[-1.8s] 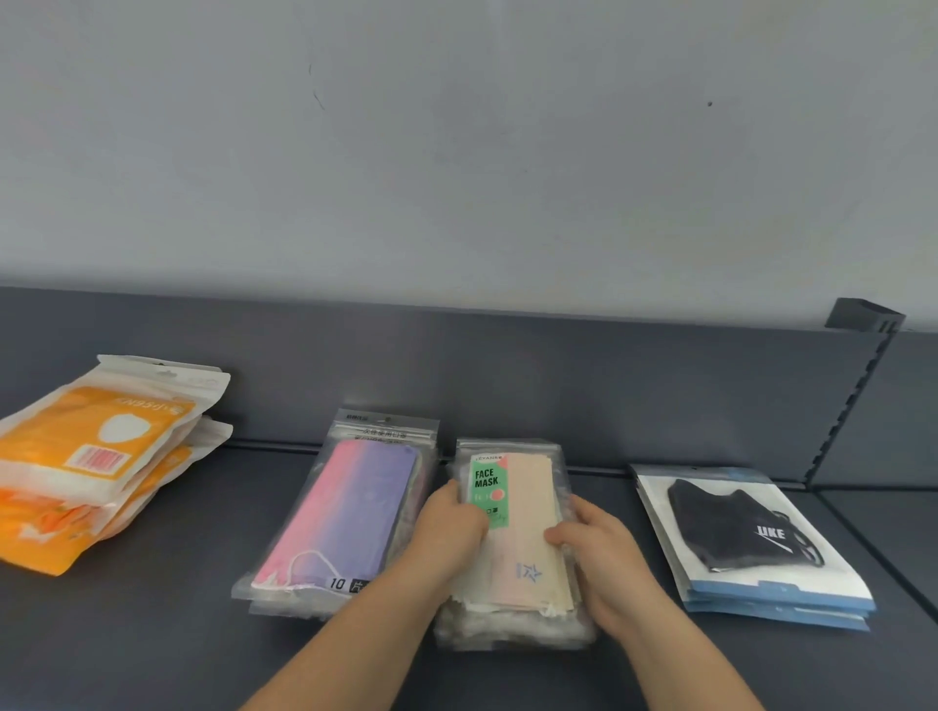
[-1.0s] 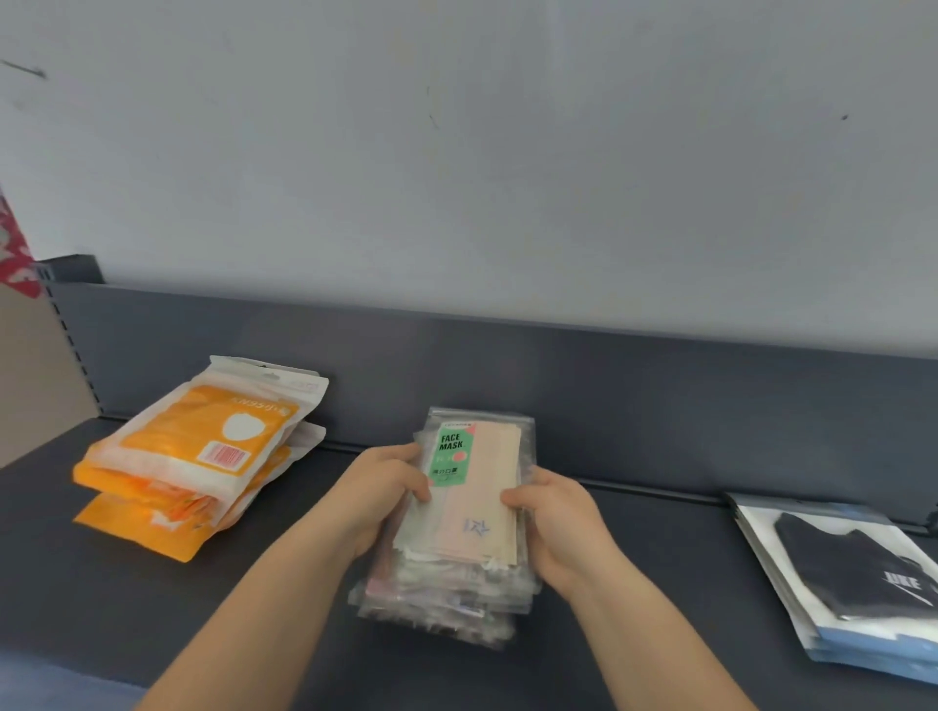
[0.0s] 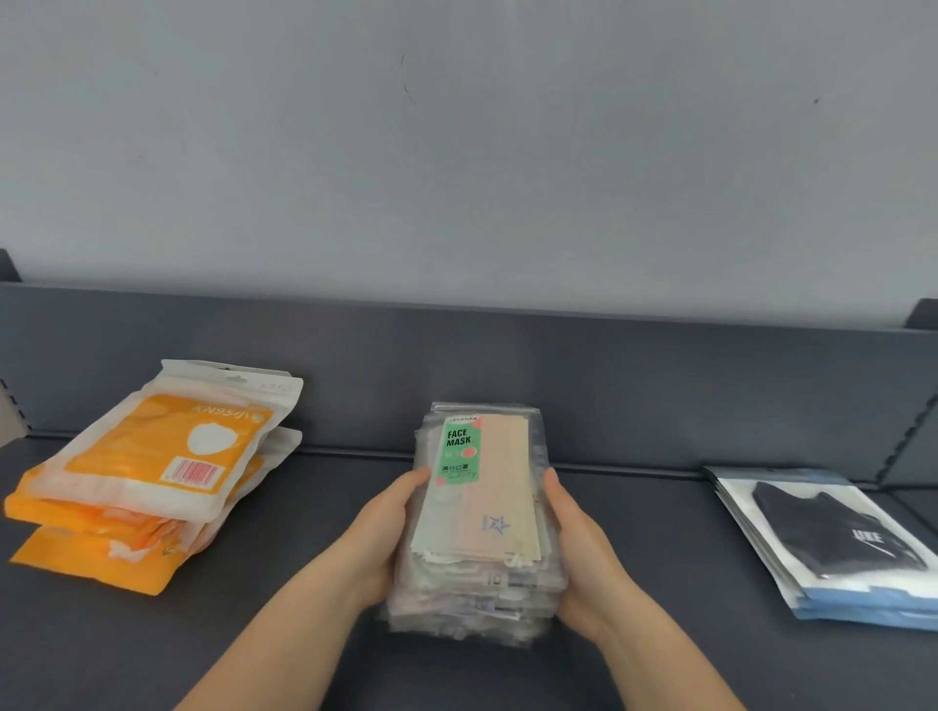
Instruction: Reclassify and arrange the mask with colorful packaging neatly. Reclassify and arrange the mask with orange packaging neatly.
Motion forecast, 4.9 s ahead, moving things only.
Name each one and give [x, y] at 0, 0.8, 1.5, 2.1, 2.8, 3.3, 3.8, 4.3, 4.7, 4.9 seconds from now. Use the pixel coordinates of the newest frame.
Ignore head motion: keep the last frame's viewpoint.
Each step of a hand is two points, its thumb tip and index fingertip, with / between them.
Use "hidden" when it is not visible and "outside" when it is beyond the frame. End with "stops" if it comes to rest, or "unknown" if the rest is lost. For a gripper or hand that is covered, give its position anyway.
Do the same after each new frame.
stack of pastel face mask packs with green label: [481, 501] [607, 506] [602, 504] stops
stack of pink-purple mask packs: [469, 611] [637, 625] [661, 628] [497, 610] stops
bunch of orange mask packs: [169, 440] [169, 440] [169, 440] [169, 440] [169, 440] [169, 440] [169, 440] [160, 444] [148, 426] [158, 431]
left hand: [428, 476]/[461, 500] [537, 454]/[565, 479] [552, 445]/[519, 426] [517, 446]/[485, 408] [363, 450]/[365, 390] [154, 423]/[177, 384] [56, 420]/[69, 393] [80, 397]/[124, 442] [112, 400]/[119, 408] [111, 405]/[142, 408]
right hand: [543, 472]/[496, 489] [683, 475]/[619, 492] [665, 423]/[620, 442] [654, 449]/[650, 417] [490, 444]/[500, 378] [295, 491]/[333, 420] [261, 447]/[277, 397] [207, 423]/[221, 440] [184, 425]/[207, 425] [184, 426]/[206, 424]

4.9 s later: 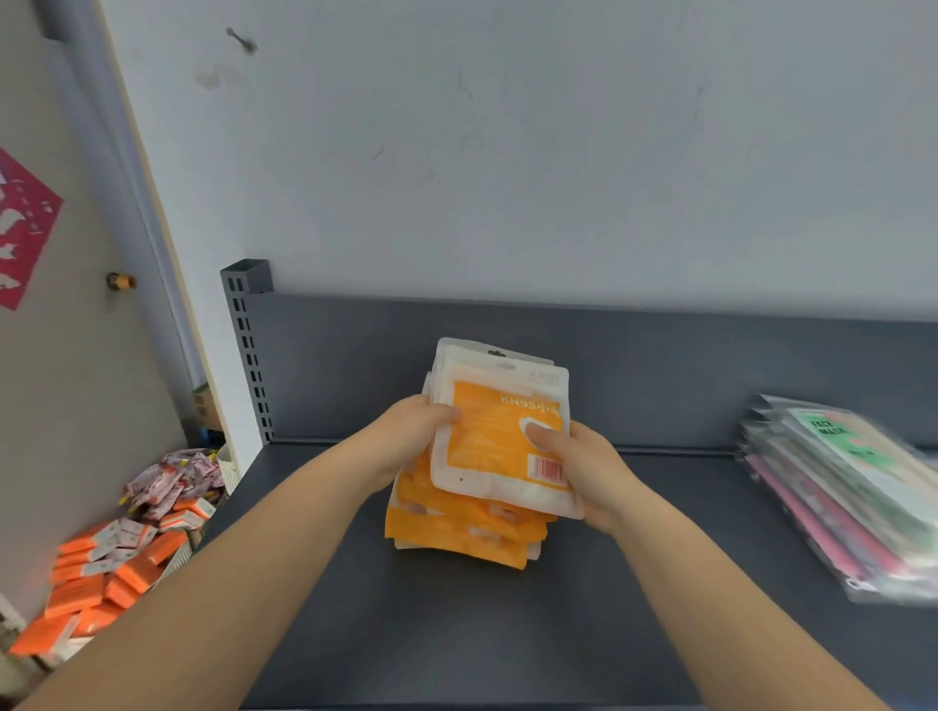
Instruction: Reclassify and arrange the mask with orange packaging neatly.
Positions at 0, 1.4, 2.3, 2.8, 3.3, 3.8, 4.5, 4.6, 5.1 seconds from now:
bunch of orange mask packs: [501, 430] [685, 482] [694, 472] [684, 452] [645, 487] [674, 494] [726, 483] [738, 461] [656, 492]
left hand: [463, 406]/[472, 409] [617, 453]/[633, 453] [605, 457]/[605, 448] [592, 451]/[576, 435] [581, 439]/[579, 444] [603, 458]/[619, 452] [606, 479]/[586, 451] [604, 476]/[586, 451] [620, 468]/[613, 451]
right hand: [527, 425]/[524, 423] [739, 492]/[758, 471] [767, 482]/[778, 458] [812, 431]/[858, 414] [673, 592]/[667, 534] [742, 630]/[705, 543] [906, 522]/[877, 461] [897, 473]/[905, 445] [708, 536]/[712, 490]

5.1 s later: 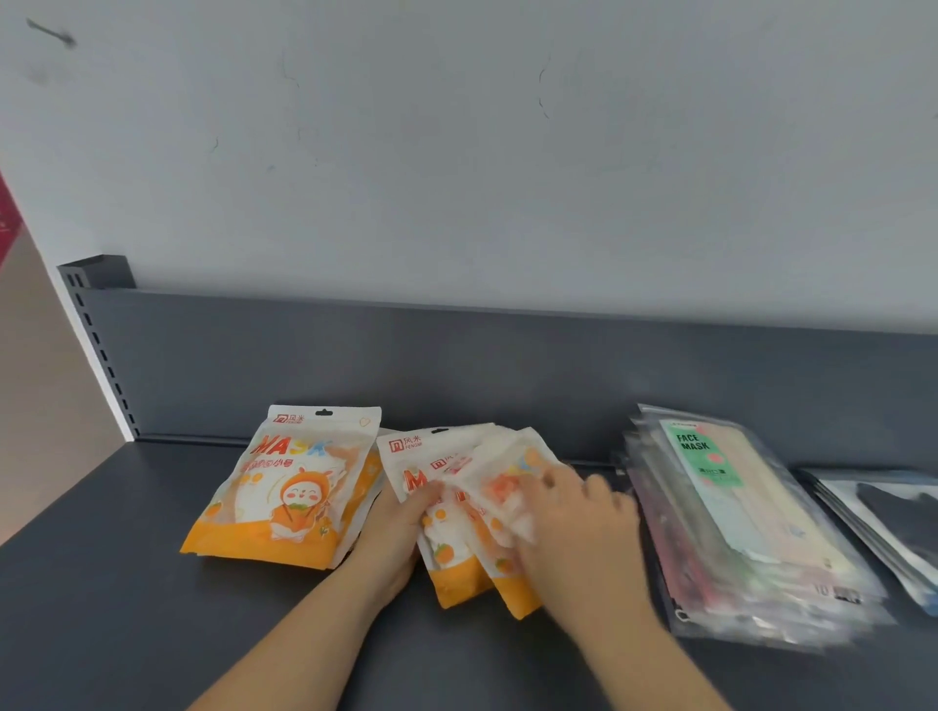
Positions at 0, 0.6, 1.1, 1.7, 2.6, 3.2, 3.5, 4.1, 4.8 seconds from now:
bunch of orange mask packs: [484, 506] [496, 497] [527, 489] [526, 492] [541, 499] [535, 502] [527, 499] [526, 465] [533, 497]
left hand: [445, 479]/[449, 460] [463, 484]/[443, 438] [418, 468]/[426, 442] [394, 421]/[425, 433] [493, 468]/[495, 444] [493, 511]/[481, 438] [502, 562]/[461, 444] [512, 511]/[477, 435] [507, 487]/[487, 467]
right hand: [521, 556]/[534, 506] [520, 512]/[572, 432] [586, 510]/[600, 478] [575, 529]/[586, 480] [564, 528]/[581, 486] [551, 528]/[590, 468] [530, 554]/[574, 477] [537, 521]/[568, 456] [566, 500]/[590, 475]

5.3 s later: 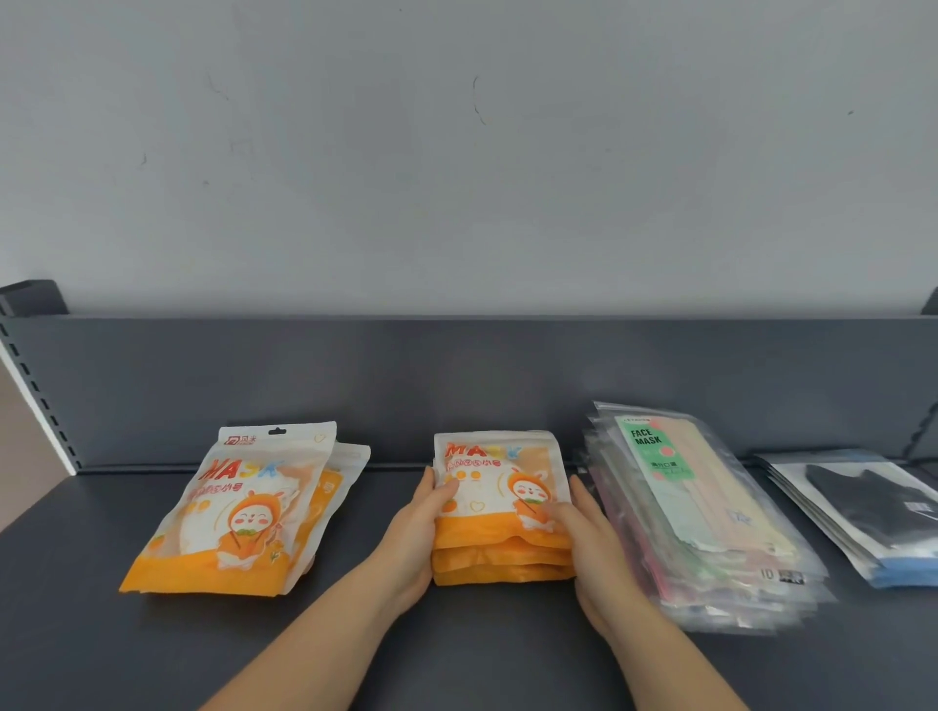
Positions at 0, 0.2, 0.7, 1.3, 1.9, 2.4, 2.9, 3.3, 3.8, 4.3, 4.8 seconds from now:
bunch of orange mask packs: [239, 510] [239, 510] [239, 510] [239, 510] [176, 510] [191, 515] [264, 488] [261, 483] [191, 524] [179, 550] [250, 540]
left hand: [464, 483]/[441, 469] [457, 483]/[436, 467] [413, 465]/[388, 410] [234, 496]/[212, 441] [205, 488]/[211, 468] [193, 478]/[214, 466] [223, 517]/[219, 471] [182, 493]/[185, 469] [248, 518]/[240, 505] [275, 509]/[262, 523] [231, 499]/[203, 456]
right hand: [539, 497]/[563, 469] [550, 491]/[574, 466] [524, 490]/[542, 439] [384, 503]/[406, 432] [257, 506]/[295, 465] [286, 512]/[305, 483] [367, 482]/[382, 461] [371, 480]/[390, 458] [305, 497]/[322, 482] [301, 504]/[320, 491] [340, 488]/[352, 476]

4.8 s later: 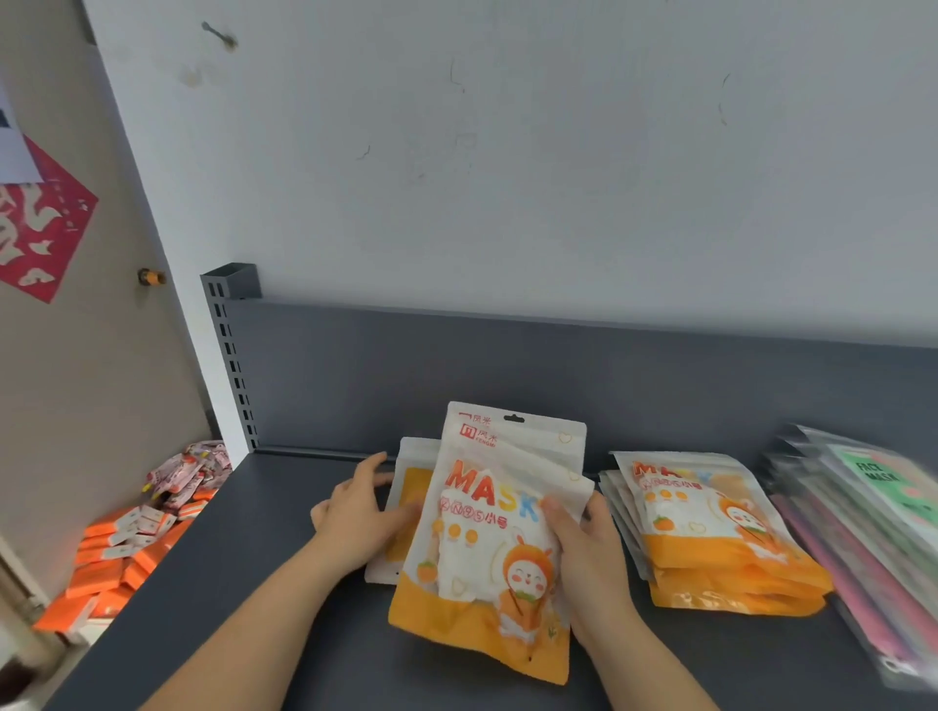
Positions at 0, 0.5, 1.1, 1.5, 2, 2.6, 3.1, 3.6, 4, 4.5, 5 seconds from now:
bunch of orange mask packs: [491, 545] [501, 537] [478, 529] [489, 547] [464, 569] [462, 573] [459, 563] [465, 526] [470, 510] [509, 482] [508, 478]
left hand: [423, 494]/[382, 447] [353, 458]/[369, 435] [561, 533]/[574, 474] [465, 470]/[465, 426] [431, 488]/[443, 460] [434, 478]/[439, 471] [423, 477]/[427, 467] [383, 457]/[393, 455] [415, 422]/[423, 422] [467, 417]/[430, 365] [484, 520]/[448, 439]
right hand: [546, 496]/[552, 484] [569, 504]/[583, 487] [584, 490]/[562, 484] [557, 504]/[559, 477] [535, 496]/[551, 454] [529, 513]/[517, 492] [547, 499]/[565, 467] [592, 478]/[591, 453] [513, 490]/[513, 458] [523, 538]/[578, 439] [521, 533]/[580, 439]

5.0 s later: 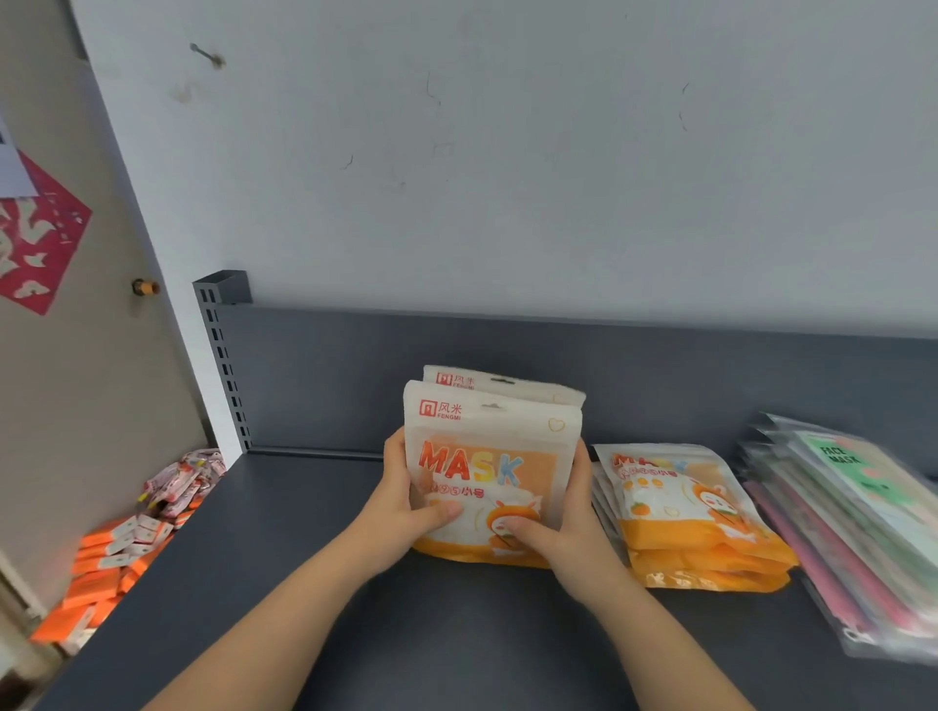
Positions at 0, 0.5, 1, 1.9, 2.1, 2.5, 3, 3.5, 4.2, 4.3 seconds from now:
bunch of orange mask packs: [490, 469] [492, 466] [487, 500] [500, 501] stops
left hand: [465, 508]/[431, 434] [465, 503]/[435, 439] [477, 498]/[458, 494] [468, 461]/[454, 454] [460, 450]/[483, 465] [449, 441]/[431, 437] [455, 449]/[432, 426] [463, 458]/[431, 428] [512, 553]/[435, 487] [522, 557]/[447, 483]
right hand: [500, 519]/[556, 430] [503, 520]/[540, 447] [515, 511]/[547, 485] [534, 492]/[551, 470] [531, 489]/[553, 464] [530, 490]/[570, 449] [545, 485]/[570, 438] [662, 534]/[667, 490] outside/[915, 583] outside/[911, 590]

